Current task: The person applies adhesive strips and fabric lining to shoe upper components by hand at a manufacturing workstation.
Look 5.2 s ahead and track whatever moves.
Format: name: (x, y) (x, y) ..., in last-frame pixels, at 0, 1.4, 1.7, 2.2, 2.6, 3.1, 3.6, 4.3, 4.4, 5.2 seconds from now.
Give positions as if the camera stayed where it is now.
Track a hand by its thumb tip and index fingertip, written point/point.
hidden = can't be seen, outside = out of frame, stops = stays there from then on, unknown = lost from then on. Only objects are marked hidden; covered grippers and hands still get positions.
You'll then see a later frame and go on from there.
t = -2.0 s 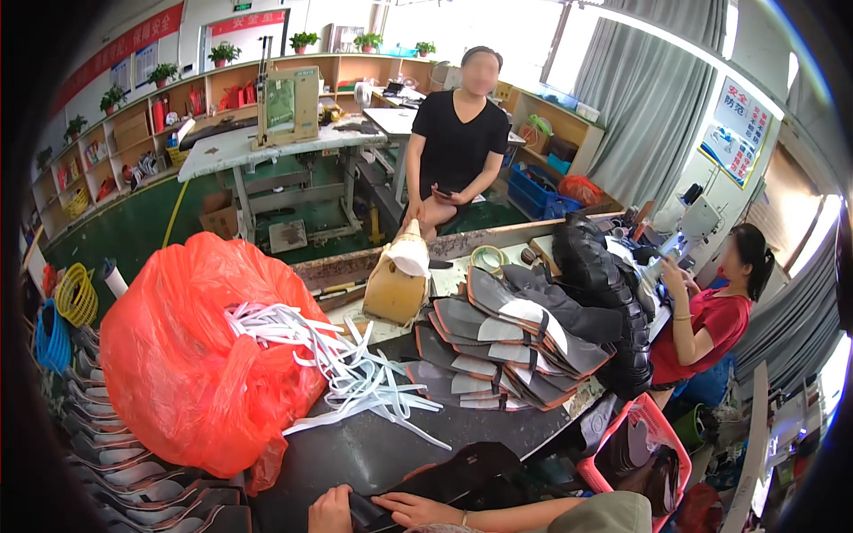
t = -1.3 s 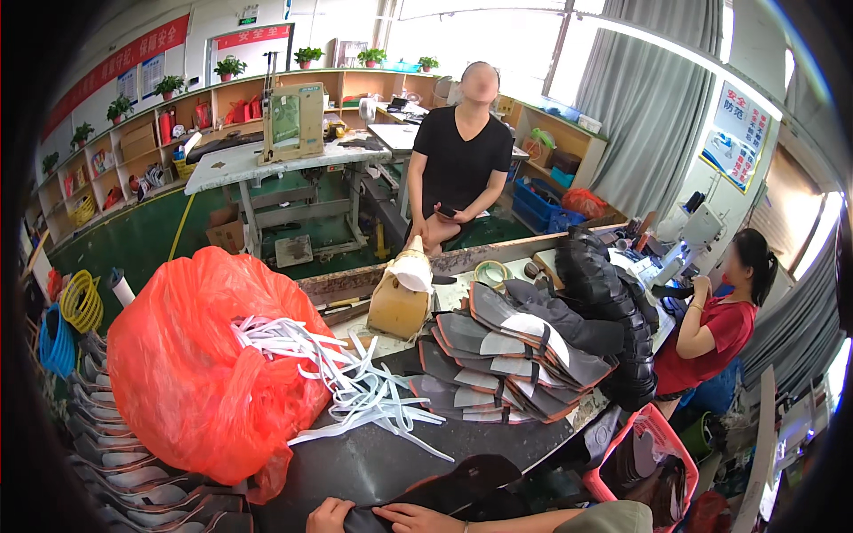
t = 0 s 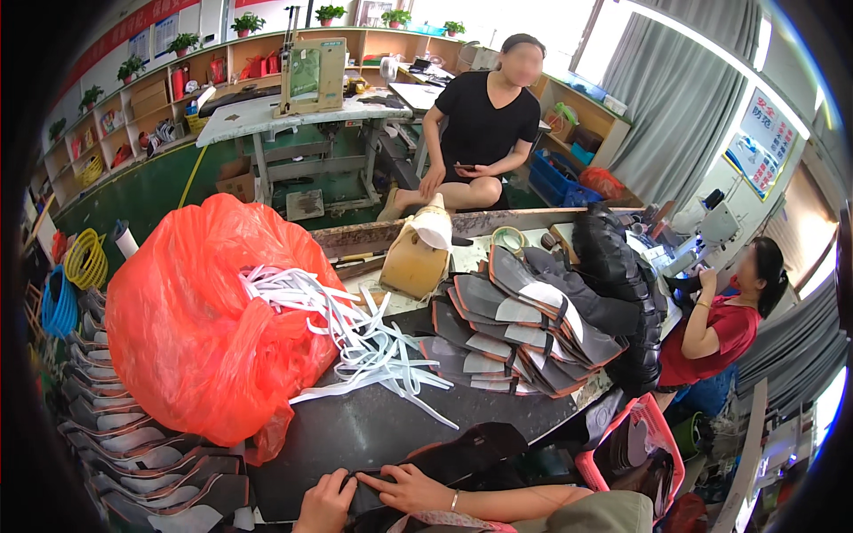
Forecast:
black and grey shoe upper with orange edge: (416, 477) (434, 456) (432, 459) (432, 452) (432, 461) (434, 457) (428, 507) stops
black and grey shoe upper with orange edge: (553, 301) (553, 301) (553, 301) (553, 301) (553, 301) (553, 301) (553, 301) (577, 244) (591, 249) (423, 461)
left hand: (343, 498)/(353, 477) (426, 477)/(419, 466) (425, 468)/(418, 467) (434, 493)/(434, 465) (433, 501)/(439, 471) (436, 487)/(438, 468) (420, 532)/(423, 517) outside outside (355, 414)/(340, 389)
right hand: (393, 503)/(389, 494) (453, 472)/(450, 452) (451, 464)/(450, 457) (453, 455)/(456, 453) (460, 466)/(449, 462) (473, 476)/(452, 469) (450, 528)/(439, 517) (595, 275)/(594, 263) (598, 299)/(607, 275) (358, 383)/(353, 372)

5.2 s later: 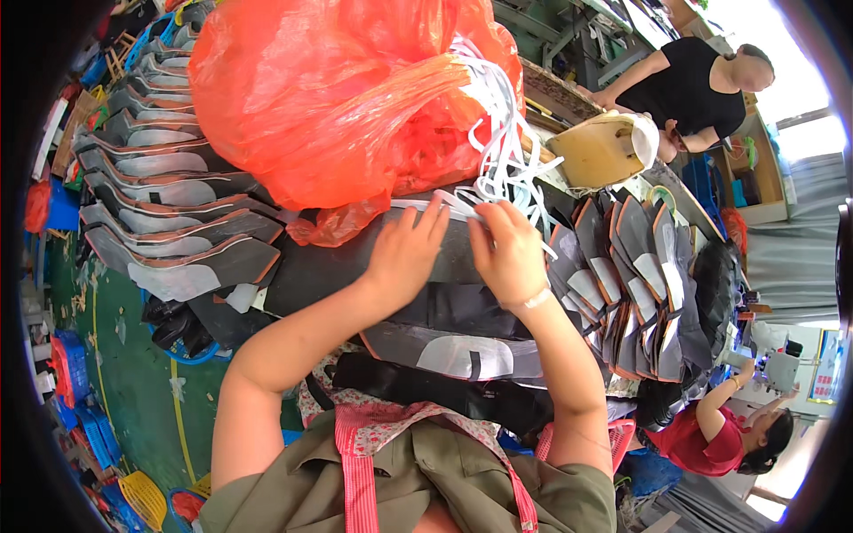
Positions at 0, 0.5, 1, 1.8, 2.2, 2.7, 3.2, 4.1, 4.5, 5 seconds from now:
black and grey shoe upper with orange edge: (460, 340) (460, 340) (460, 340) (448, 337) (455, 345) (458, 347) (468, 344) (448, 339) (418, 327) (410, 341)
white adhesive strip: (460, 208) (577, 287) (519, 320) (438, 342) (454, 347) (454, 344) (465, 345) (451, 339) (429, 333) (411, 339)
left hand: (434, 251)/(439, 217) (508, 325)/(521, 256) (420, 381)/(426, 364) (405, 375)/(408, 347) (414, 382)/(412, 333) (431, 385)/(433, 341) (470, 388)/(486, 346) (436, 381)/(444, 365) (467, 400)/(484, 356) (477, 405)/(479, 362)
right hand: (472, 225)/(476, 210) (592, 285)/(576, 274) (526, 336)/(520, 333) (440, 344)/(443, 343) (489, 357)/(495, 348) (488, 349)/(496, 344) (527, 355)/(536, 348) (516, 345)/(528, 344) (508, 338)/(517, 335) (493, 389)/(505, 376)

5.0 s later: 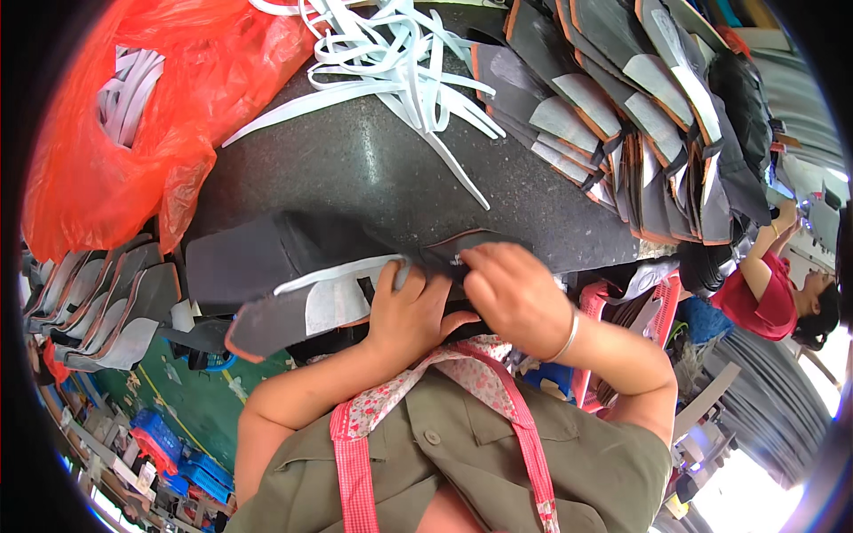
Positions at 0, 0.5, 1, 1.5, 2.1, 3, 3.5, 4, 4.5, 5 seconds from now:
black and grey shoe upper with orange edge: (360, 269) (373, 286) (372, 278) (371, 282) (395, 267) (404, 280) (410, 282) (408, 274) (417, 270) (415, 272)
white adhesive strip: (360, 266) (304, 298) (320, 282) (311, 282) (355, 269) hidden hidden hidden hidden hidden
left hand: (470, 317)/(453, 264) (410, 335)/(396, 292) (351, 334)/(357, 290) (343, 337)/(348, 297) (379, 328)/(365, 295) (308, 287)/(300, 258) (297, 274)/(298, 252) (395, 313)/(384, 266) (405, 319)/(418, 285) (388, 311)/(400, 283)
right hand: (474, 302)/(483, 281) (486, 303)/(491, 289) (481, 300)/(478, 284) (471, 307)/(470, 296) (464, 308)/(433, 262) (378, 314)/(368, 294) (358, 317)/(360, 303) (450, 318)/(435, 268) (445, 290)/(440, 276) (455, 310)/(432, 288)

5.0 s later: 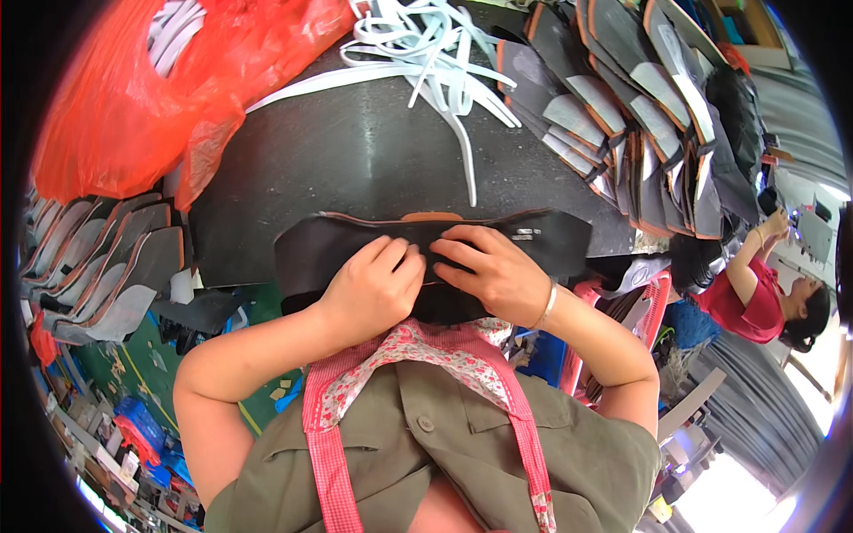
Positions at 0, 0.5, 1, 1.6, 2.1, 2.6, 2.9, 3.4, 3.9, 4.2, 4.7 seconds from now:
black and grey shoe upper with orange edge: (429, 248) (380, 239) (381, 240) (377, 237) (425, 303) stops
black and grey shoe upper with orange edge: (693, 107) (693, 107) (693, 107) (693, 107) (693, 107) (686, 84) (747, 169) (432, 214) (432, 214) (432, 214) (421, 208)
white adhesive strip: hidden (343, 78) (343, 78) (343, 78) (343, 78) (343, 78) (359, 75) (373, 97) (423, 55) (602, 226) (390, 226)
white adhesive strip: hidden hidden hidden hidden hidden hidden hidden hidden hidden (379, 72) (326, 63)
left hand: (397, 287)/(411, 259) (378, 290)/(384, 259) (393, 278)/(406, 245) (363, 274)/(378, 246) (391, 325)/(394, 312) (418, 290)/(421, 267) (342, 98)/(343, 76) (346, 98)/(355, 80) (357, 45)/(354, 34) (356, 83)/(350, 50) (383, 275)/(376, 240)
right hand: (463, 290)/(442, 267) (489, 289)/(463, 243) (502, 278)/(490, 249) (449, 272)/(404, 256) (462, 337)/(461, 325) (690, 107)/(703, 94) (684, 208)/(737, 186) (396, 185)/(403, 147) (516, 80)/(498, 81) (611, 188)/(592, 191) (416, 231)/(420, 231)

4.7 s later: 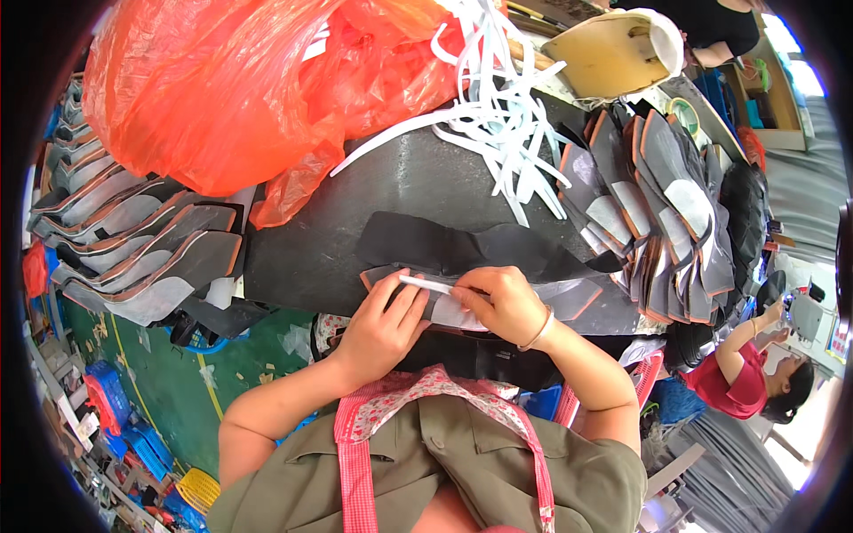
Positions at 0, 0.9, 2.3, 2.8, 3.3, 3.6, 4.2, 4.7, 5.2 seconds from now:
black and grey shoe upper with orange edge: (473, 277) (481, 282) (504, 281) (457, 279) (450, 296) (462, 303) (454, 304) (453, 300) (450, 291)
white adhesive strip: (446, 289) (483, 282) (494, 283) (465, 281) (435, 292) (405, 307) (387, 294) (402, 283) hidden
left hand: (418, 326)/(419, 294) (429, 338)/(423, 283) (468, 337)/(479, 317) (500, 340)/(517, 296) (507, 352)/(506, 312) (513, 356)/(504, 313) (454, 356)/(455, 317) (403, 347)/(423, 302) (385, 297)/(365, 299)
right hand: (459, 293)/(461, 294) (525, 297)/(529, 289) (544, 287)/(562, 288) (542, 280)/(553, 268) (539, 341)/(545, 327) (541, 349)/(543, 332) (534, 342)/(538, 331) (522, 331)/(514, 316) (462, 326)/(470, 309)

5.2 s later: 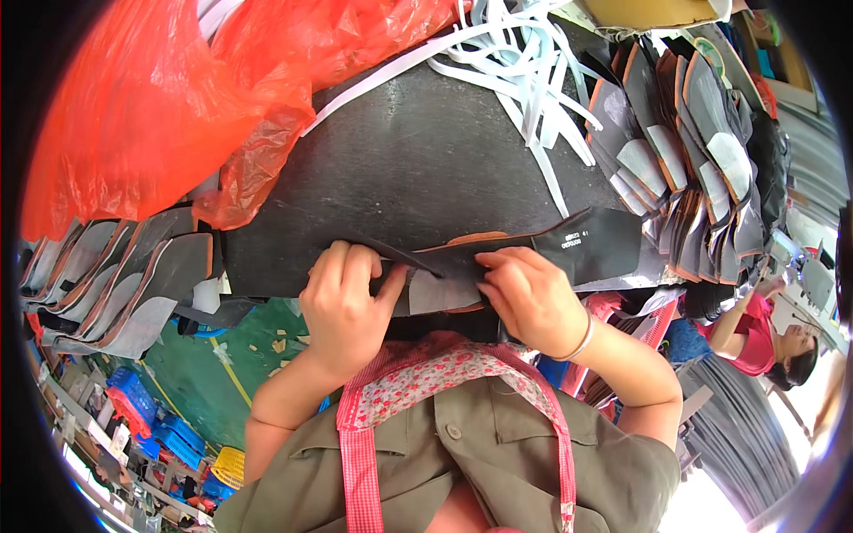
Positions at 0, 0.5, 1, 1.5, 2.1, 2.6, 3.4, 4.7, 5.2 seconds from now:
black and grey shoe upper with orange edge: (473, 264) (466, 268) (448, 280) (465, 287) (516, 293) (527, 297) (527, 285) (526, 420) (526, 420)
black and grey shoe upper with orange edge: (729, 165) (729, 165) (729, 165) (729, 165) (729, 165) (729, 165) (729, 165) (789, 222) (510, 238)
white adhesive strip: (389, 71) (389, 71) (389, 71) (389, 71) (389, 71) (389, 71) (389, 71) (428, 44) (523, 230)
left hand: (393, 268)/(371, 277) (366, 272)/(340, 234) (352, 283)/(351, 249) (344, 272)/(359, 233) (467, 301)/(467, 276) (447, 307)/(465, 284) (433, 292)/(448, 275) (385, 85)/(374, 63) (505, 279)/(508, 260)
right hand: (485, 293)/(493, 274) (423, 311)/(427, 289) (422, 307)/(426, 298) (404, 315)/(404, 298) (505, 314)/(501, 282) (491, 283)/(493, 275) (472, 299)/(469, 282) (751, 253)/(780, 233) (545, 245)/(520, 215)

